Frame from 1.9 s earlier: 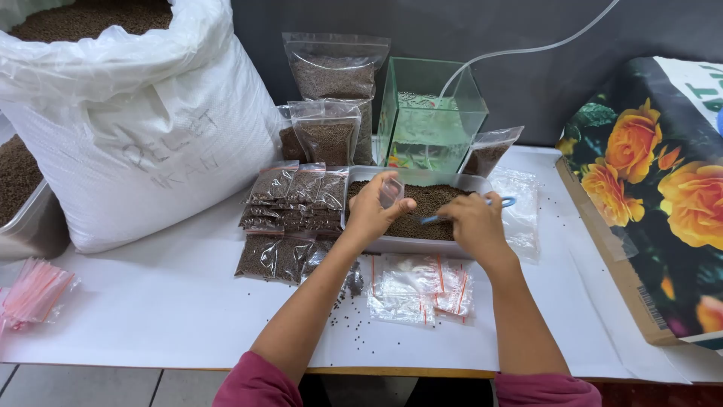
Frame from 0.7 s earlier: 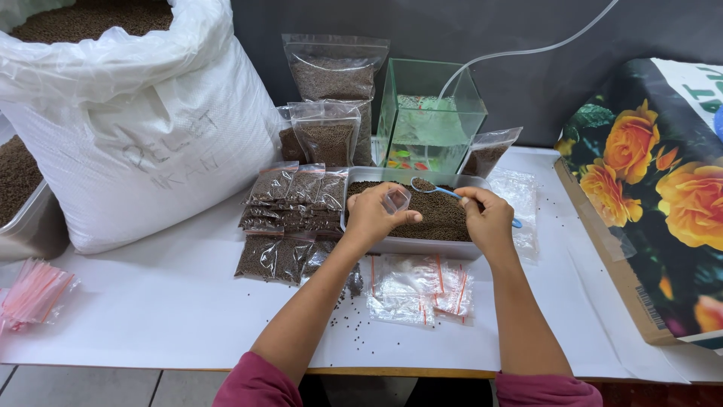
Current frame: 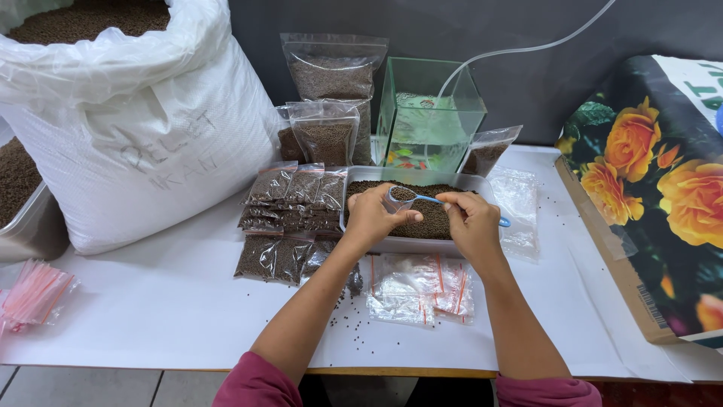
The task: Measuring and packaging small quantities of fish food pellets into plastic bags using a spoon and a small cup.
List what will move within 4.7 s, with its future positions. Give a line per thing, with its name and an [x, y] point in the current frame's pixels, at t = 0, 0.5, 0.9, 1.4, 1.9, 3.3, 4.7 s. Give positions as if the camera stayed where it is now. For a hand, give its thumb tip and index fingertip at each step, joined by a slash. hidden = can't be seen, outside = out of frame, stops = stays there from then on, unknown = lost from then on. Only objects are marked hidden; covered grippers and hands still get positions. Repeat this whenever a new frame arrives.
blue plastic spoon: [447, 205] [450, 200] [463, 193] [455, 219] [458, 207] [455, 201] [465, 209]
small clear plastic zip bag: [396, 202] [396, 200] [392, 196] [387, 191] [382, 189] [401, 202] [394, 199]
left hand: [423, 219]/[405, 197] [422, 216]/[403, 201] [417, 199]/[404, 182] [410, 193]/[388, 172] [408, 192]/[382, 170] [415, 212]/[406, 190] [417, 204]/[403, 182]
right hand: [449, 204]/[439, 198] [453, 199]/[438, 194] [465, 192]/[451, 188] [445, 223]/[432, 223] [460, 209]/[450, 205] [457, 200]/[447, 193] [466, 212]/[446, 209]

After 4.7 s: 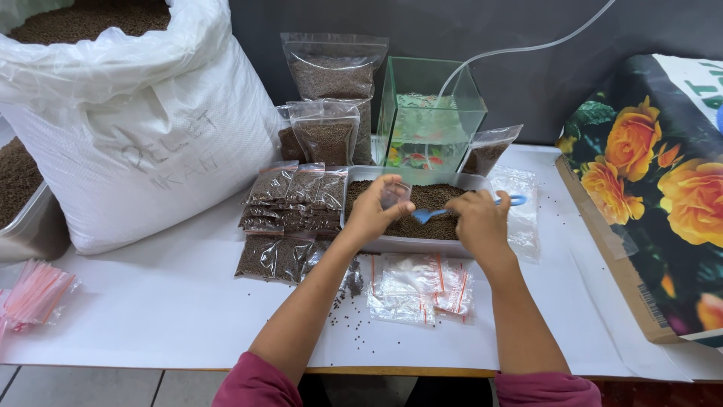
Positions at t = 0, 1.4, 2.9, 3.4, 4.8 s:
blue plastic spoon: [465, 208] [463, 206] [450, 195] [427, 207] [450, 182]
small clear plastic zip bag: [394, 198] [388, 191] [397, 199] [383, 180] [389, 193]
left hand: [418, 204]/[404, 181] [404, 190]/[390, 168] [418, 205]/[408, 179] [393, 176]/[385, 161] [407, 199]/[399, 172]
right hand: [467, 211]/[447, 208] [463, 205]/[453, 201] [455, 195]/[441, 191] [404, 216]/[422, 208] [456, 191]/[449, 175]

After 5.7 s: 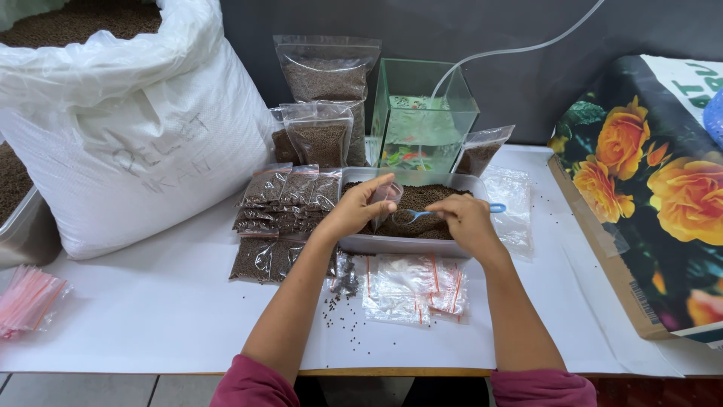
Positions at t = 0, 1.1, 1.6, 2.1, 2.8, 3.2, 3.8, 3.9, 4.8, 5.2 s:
blue plastic spoon: [445, 211] [444, 201] [458, 197] [450, 204] [486, 197] [467, 204] [458, 210] [462, 208] [457, 200] [444, 204]
small clear plastic zip bag: [385, 200] [395, 202] [381, 190] [374, 189] [376, 190] [383, 199] [384, 200] [385, 201] [391, 202] [391, 203]
left hand: [399, 207]/[395, 175] [410, 217]/[402, 184] [399, 196]/[386, 168] [394, 198]/[372, 164] [391, 196]/[377, 166] [400, 220]/[387, 164] [402, 206]/[392, 173] [404, 213]/[392, 174] [405, 219]/[396, 186] [407, 220]/[400, 188]
right hand: [443, 210]/[428, 209] [441, 197]/[428, 188] [453, 200]/[436, 195] [448, 210]/[431, 215] [476, 201]/[463, 203] [459, 208]/[445, 209] [455, 210]/[445, 209] [457, 207]/[446, 204] [454, 196]/[442, 191] [438, 200]/[425, 196]

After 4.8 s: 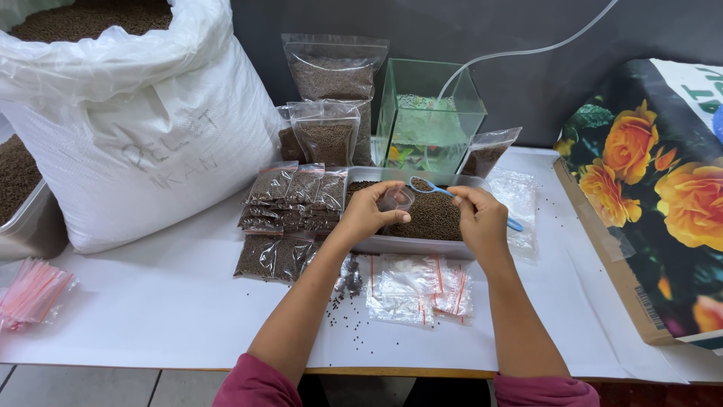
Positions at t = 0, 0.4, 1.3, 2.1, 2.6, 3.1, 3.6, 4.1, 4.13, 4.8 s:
blue plastic spoon: [463, 201] [450, 205] [472, 211] [462, 209] [463, 208] [464, 208] [456, 202] [459, 197] [462, 196] [453, 214]
left hand: [411, 219]/[402, 185] [413, 220]/[406, 188] [408, 217]/[402, 183] [406, 210]/[396, 175] [406, 211]/[396, 176] [407, 209]/[399, 173] [410, 218]/[404, 182] [409, 212]/[401, 178] [408, 210]/[399, 175] [398, 199]/[385, 167]
right hand: [460, 197]/[449, 191] [444, 200]/[431, 196] [459, 216]/[442, 217] [456, 208]/[448, 202] [458, 208]/[448, 202] [457, 205]/[448, 199] [453, 196]/[443, 191] [453, 191]/[443, 189] [456, 192]/[446, 189] [449, 213]/[442, 212]

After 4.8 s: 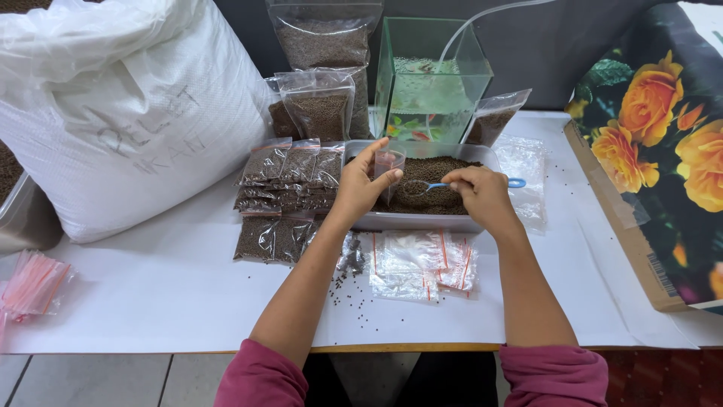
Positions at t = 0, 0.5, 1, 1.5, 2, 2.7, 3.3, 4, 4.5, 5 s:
blue plastic spoon: [459, 185] [466, 178] [467, 176] [458, 174] [467, 169] [465, 185] [467, 180] [470, 169] [459, 173] [468, 169]
left hand: [400, 172]/[385, 139] [399, 171]/[388, 141] [404, 180]/[395, 146] [411, 189]/[405, 153] [410, 183]/[402, 147] [397, 172]/[388, 140] [400, 172]/[390, 141] [409, 187]/[403, 149] stops
right hand: [454, 185]/[446, 184] [461, 176]/[452, 171] [462, 176]/[453, 172] [453, 167]/[443, 166] [456, 163]/[446, 164] [456, 184]/[446, 184] [462, 178]/[452, 173] [467, 164]/[458, 161] [451, 168]/[444, 166] [459, 163]/[449, 162]

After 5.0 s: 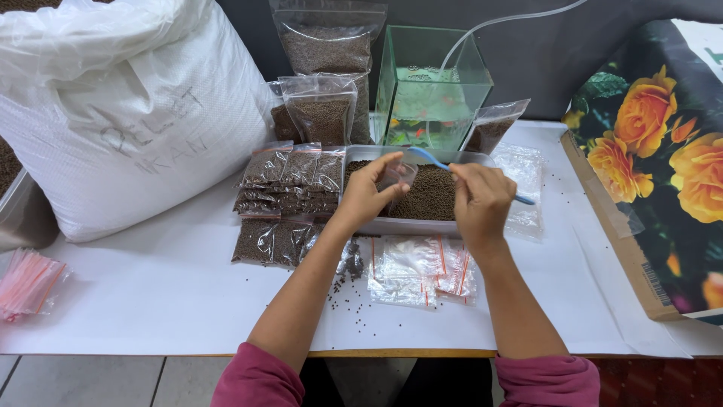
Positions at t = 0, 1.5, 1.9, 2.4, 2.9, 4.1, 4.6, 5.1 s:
left hand: [408, 189]/[402, 155] [405, 187]/[398, 153] [408, 191]/[401, 153] [410, 194]/[404, 156] [405, 184]/[397, 151] [395, 180]/[391, 148] stops
right hand: [459, 171]/[449, 169] [464, 185]/[456, 178] [466, 174]/[459, 169] [447, 178]/[439, 176] [455, 173]/[445, 172] [460, 188]/[451, 184] [464, 184]/[455, 178] [465, 185]/[456, 179]

